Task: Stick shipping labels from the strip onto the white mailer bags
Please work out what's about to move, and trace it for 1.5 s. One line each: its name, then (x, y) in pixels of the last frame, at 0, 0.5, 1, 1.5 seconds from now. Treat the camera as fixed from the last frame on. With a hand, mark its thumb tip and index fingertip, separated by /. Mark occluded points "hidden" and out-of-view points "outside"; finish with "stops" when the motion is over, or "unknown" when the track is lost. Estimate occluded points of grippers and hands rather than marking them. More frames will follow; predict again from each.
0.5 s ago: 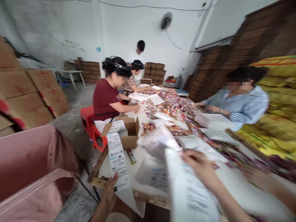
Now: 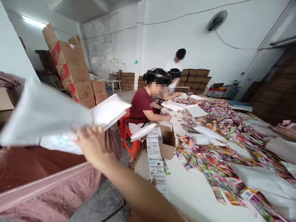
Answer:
strip of shipping labels: (152, 160) (150, 153) (150, 159) (149, 160)
bunch of labeled white mailer bags: (60, 120) (80, 163) stops
right hand: (73, 143)/(86, 137) (144, 154)/(151, 149) (150, 177)/(153, 183) (149, 177)/(152, 186)

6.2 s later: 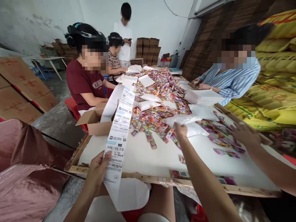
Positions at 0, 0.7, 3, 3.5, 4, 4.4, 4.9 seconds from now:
strip of shipping labels: (118, 139) (109, 134) (113, 157) (105, 156) (94, 156) (99, 155) (101, 154)
white mailer bag: (170, 127) (127, 161) stops
white mailer bag: (196, 129) (196, 129) (196, 129) (196, 129) (196, 129) (158, 165) (152, 167)
left hand: (112, 151)/(114, 151) (101, 182)/(103, 174) (104, 192)/(104, 181) unknown

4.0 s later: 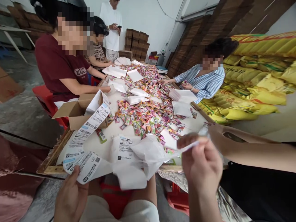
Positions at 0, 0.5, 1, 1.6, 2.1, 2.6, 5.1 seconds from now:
strip of shipping labels: (81, 151) (85, 151) (87, 150) (92, 153) (94, 152) (80, 157) hidden
white mailer bag: hidden hidden (155, 116) (158, 105) (130, 154) (128, 152) hidden
left hand: (81, 164)/(79, 155) (84, 165)/(84, 159) (85, 167)/(85, 161) (89, 169)/(90, 162) (93, 178)/(92, 162) (88, 163)/(92, 156) unknown
right hand: (193, 140)/(185, 142) (147, 147)/(147, 139) (158, 119)/(162, 123) (167, 107)/(164, 109) (128, 145)/(126, 137) (138, 154)/(134, 157) (107, 140)/(100, 138)

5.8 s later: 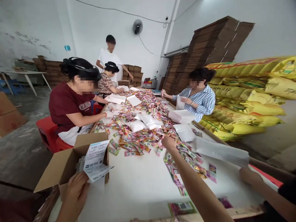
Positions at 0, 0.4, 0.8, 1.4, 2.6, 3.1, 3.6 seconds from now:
strip of shipping labels: (96, 162) (91, 165) (82, 172) (97, 213) hidden (96, 214) (108, 207)
white mailer bag: (150, 121) (152, 116) (140, 185) (133, 195) stops
white mailer bag: (136, 126) (136, 126) (136, 126) (136, 126) (136, 122) (160, 201) (154, 206)
right hand: (159, 138)/(162, 140) (154, 114)/(154, 115) (131, 152)/(129, 154) outside (135, 123)/(135, 126) (166, 174)/(162, 171) (132, 218)/(128, 195)

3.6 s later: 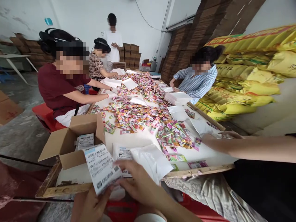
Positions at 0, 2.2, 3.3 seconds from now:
strip of shipping labels: (102, 168) (86, 179) (72, 160)
white mailer bag: hidden (149, 121) (111, 156)
left hand: (111, 185)/(108, 174) (85, 179)/(87, 178) (82, 190)/(91, 180)
right hand: (122, 173)/(118, 158) (151, 122)/(152, 126) (97, 188)/(87, 177)

